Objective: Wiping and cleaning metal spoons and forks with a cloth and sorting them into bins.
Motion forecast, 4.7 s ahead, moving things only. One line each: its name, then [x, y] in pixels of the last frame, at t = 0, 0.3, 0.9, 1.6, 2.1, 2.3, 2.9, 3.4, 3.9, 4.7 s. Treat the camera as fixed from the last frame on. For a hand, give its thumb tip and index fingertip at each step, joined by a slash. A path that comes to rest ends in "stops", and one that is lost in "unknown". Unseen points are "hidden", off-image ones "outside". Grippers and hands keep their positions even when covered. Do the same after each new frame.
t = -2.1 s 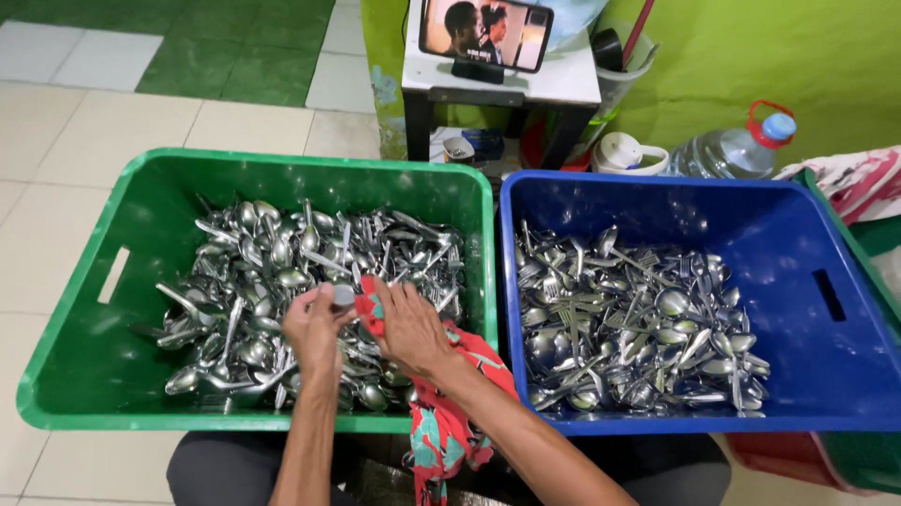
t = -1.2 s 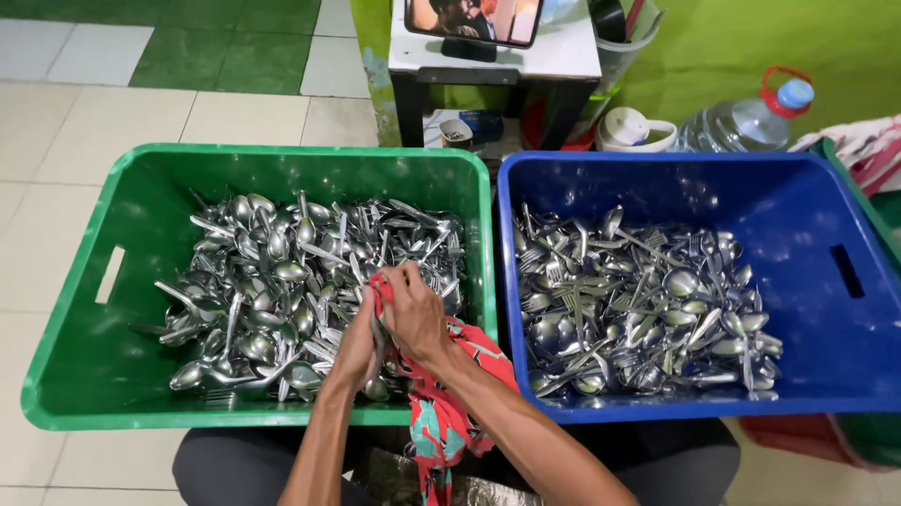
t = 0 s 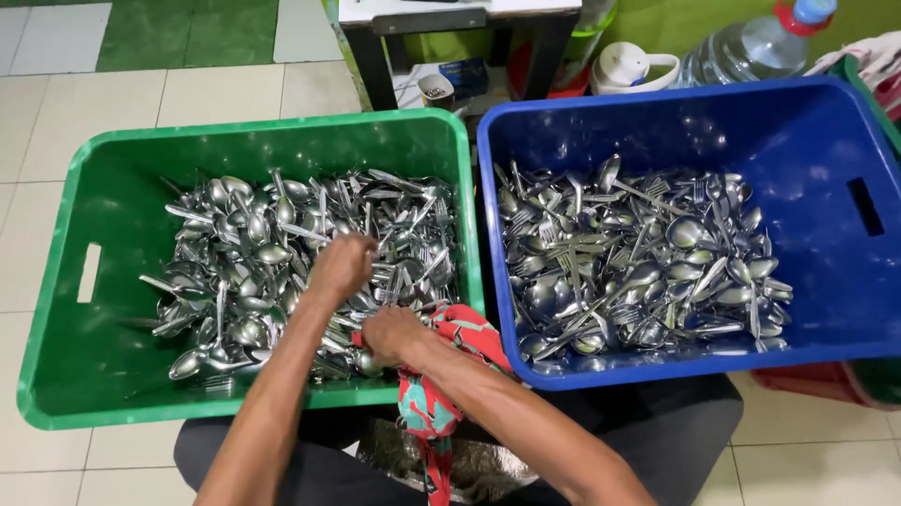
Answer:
red and teal patterned cloth: [441, 379] [441, 372] [441, 372] [441, 358] [443, 341] [438, 350] [432, 359] [423, 364] [430, 359] [435, 344]
metal spoon: hidden hidden [309, 263] [347, 283] [346, 261] [357, 264] [351, 281] [345, 292] [339, 287] [376, 264]
left hand: [373, 255]/[379, 254] [375, 260]/[376, 260] [323, 287]/[319, 286] [339, 293]/[354, 293] [324, 291]/[340, 293] [334, 291]/[348, 296] [350, 286]/[349, 270] [343, 285]/[350, 268] [348, 298]/[368, 292] [360, 299]/[371, 318]
right hand: [376, 355]/[382, 347] [372, 339]/[381, 348] [369, 313]/[378, 316] [375, 273]/[367, 265] [416, 231]/[410, 208] [391, 244]/[387, 235] [355, 273]/[354, 268] [343, 283]/[348, 287] [344, 289]/[338, 271] [393, 224]/[383, 214]

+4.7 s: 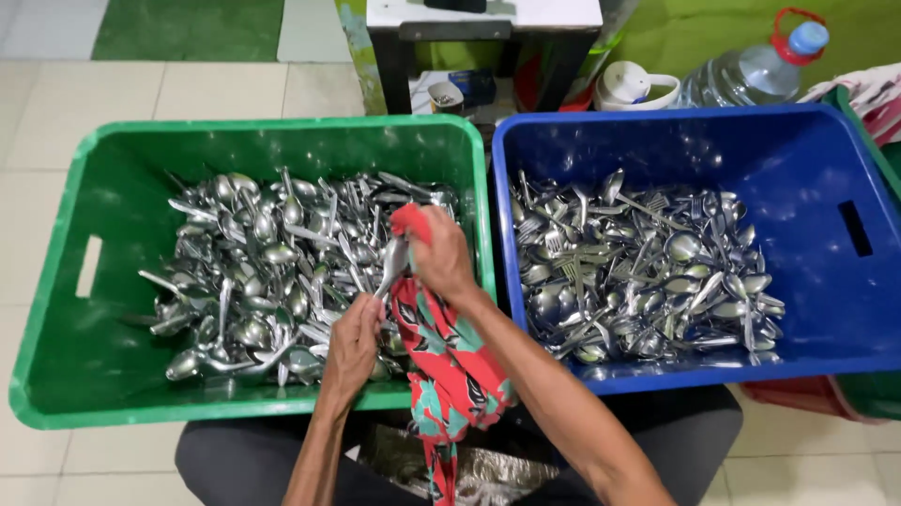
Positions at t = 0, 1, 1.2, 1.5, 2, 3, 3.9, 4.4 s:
red and teal patterned cloth: [448, 351] [442, 369] [440, 372] [440, 371] [447, 371] [441, 364] [448, 379] [452, 382]
metal spoon: [390, 270] [374, 272] [357, 267] [338, 265] [340, 263] [374, 216] [337, 289] [387, 291]
left hand: [373, 304]/[384, 324] [366, 240]/[391, 234] [339, 243]/[360, 230] [305, 246]/[346, 230] [332, 244]/[339, 253] [344, 240]/[348, 228] [307, 252]/[335, 253] [379, 256]/[398, 240]
right hand: [409, 231]/[399, 220] [384, 285]/[394, 291] [372, 287]/[394, 297] [372, 281]/[385, 295] [361, 295]/[358, 249] [392, 255]/[400, 279] [360, 323]/[371, 326] [383, 292]/[387, 297]

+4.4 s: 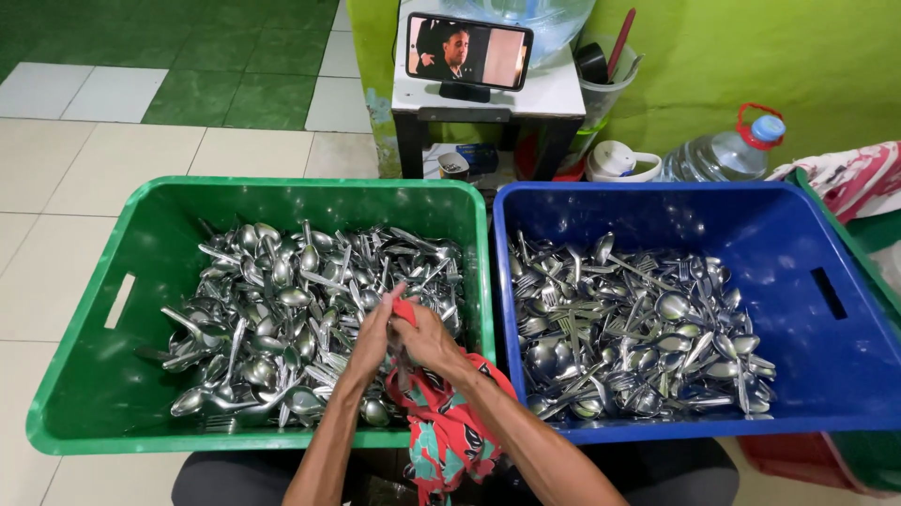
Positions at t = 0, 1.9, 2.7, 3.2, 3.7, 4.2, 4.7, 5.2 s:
red and teal patterned cloth: [450, 422] [422, 407] [441, 428] [441, 401] [438, 395] [446, 399] stops
metal spoon: [393, 330] hidden [698, 308] stops
metal spoon: hidden hidden hidden [361, 293] [356, 291] [357, 294] [369, 307] [376, 309]
left hand: [388, 297]/[406, 283] [559, 312]/[549, 273] [342, 297]/[345, 295] [351, 316]/[366, 323] [352, 323]/[366, 329] [350, 320]/[366, 331] [363, 327]/[380, 339] [364, 330]/[379, 343]
right hand: [389, 331]/[392, 337] [386, 338]/[396, 343] [386, 358]/[397, 345] [402, 298]/[406, 280] [382, 299]/[377, 301] [410, 275]/[406, 282] [384, 306]/[376, 293] [393, 301]/[387, 290]

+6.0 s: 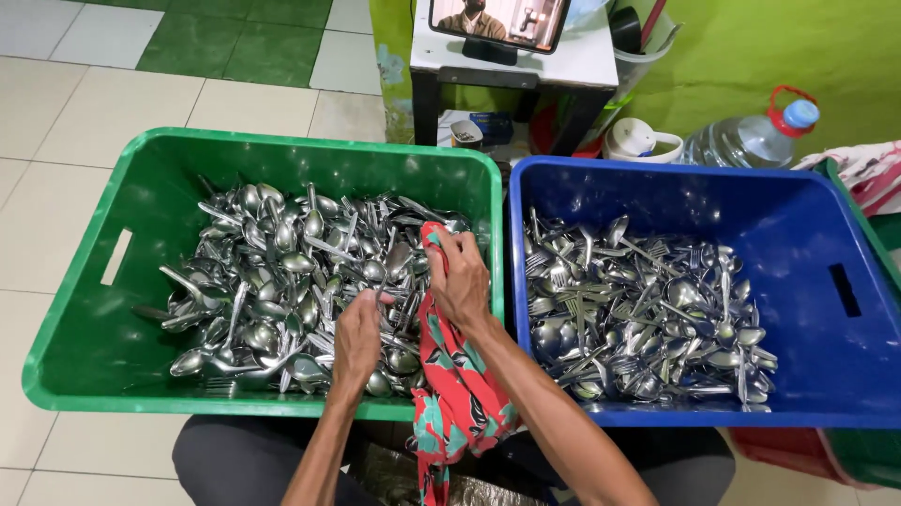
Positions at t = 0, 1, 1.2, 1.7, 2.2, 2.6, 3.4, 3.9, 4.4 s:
red and teal patterned cloth: [453, 377] [449, 393] [454, 401] [456, 375] [454, 399] [455, 401] [453, 392] [452, 377] [452, 366]
metal spoon: [390, 278] [379, 282] [374, 291] [394, 278] [386, 291] [387, 274] [394, 302] [393, 292] [390, 323]
left hand: [366, 300]/[388, 306] [367, 299]/[384, 307] [373, 309]/[384, 310] [370, 305]/[386, 311] [368, 301]/[380, 315] [369, 297]/[377, 300] [385, 309]/[393, 302] [386, 318]/[389, 311] [373, 342]/[376, 343]
right hand: [436, 252]/[432, 233] [402, 269]/[392, 248] [385, 285]/[374, 270] [431, 252]/[424, 245] [397, 288]/[391, 270] [386, 307]/[396, 311] [397, 273]/[389, 257] [430, 253]/[422, 265] [454, 249]/[445, 257]

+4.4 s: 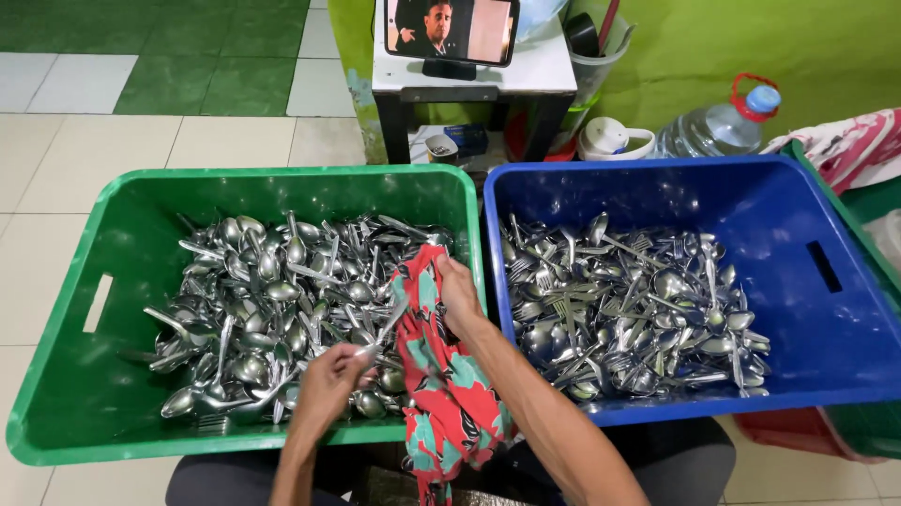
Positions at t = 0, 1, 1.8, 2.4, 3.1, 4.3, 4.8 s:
red and teal patterned cloth: [445, 372] [446, 409] [457, 414] [453, 408] [455, 412] [458, 419] [454, 409]
metal spoon: [380, 335] [340, 319] [345, 293] [377, 316] [376, 328] [367, 310] [481, 279]
left hand: [364, 355]/[368, 356] [322, 306]/[307, 284] [336, 309]/[347, 297] [367, 336]/[368, 314] [371, 336]/[371, 328] [351, 302]/[377, 302] [395, 232]/[384, 215]
right hand: [439, 256]/[430, 265] [374, 332]/[385, 343] [393, 304]/[393, 311] [402, 279]/[398, 273] [384, 303]/[387, 308] [377, 337]/[386, 337] [396, 325]/[388, 314]

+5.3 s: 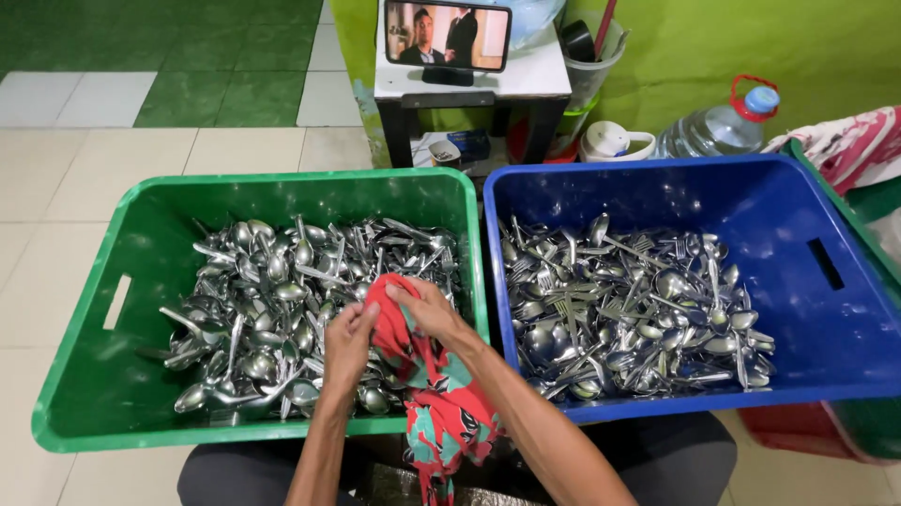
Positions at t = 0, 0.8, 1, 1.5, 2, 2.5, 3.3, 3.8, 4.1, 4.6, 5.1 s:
red and teal patterned cloth: [442, 387] [449, 370] [449, 367] [448, 363] [445, 363] [448, 383] [447, 379] [447, 392] stops
metal spoon: hidden hidden hidden hidden [339, 266] [378, 288] [371, 278] [376, 275] [377, 299] [379, 287] [364, 285]
left hand: [378, 305]/[382, 307] [384, 339]/[382, 332] [333, 283]/[337, 280] [330, 271]/[333, 265] [341, 293]/[342, 299] [369, 301]/[371, 311] [358, 306]/[377, 316] [364, 307]/[382, 323] [369, 310]/[386, 326] [363, 308]/[381, 323] [361, 311]/[370, 317]
right hand: [379, 292]/[380, 299] [426, 265]/[429, 256] [439, 252]/[430, 251] [426, 263]/[421, 277] [424, 259]/[416, 263] [384, 265]/[380, 248] [397, 260]/[389, 248] [373, 278]/[378, 279] [382, 285]/[389, 283] [397, 258]/[402, 259] [369, 290]/[363, 282]

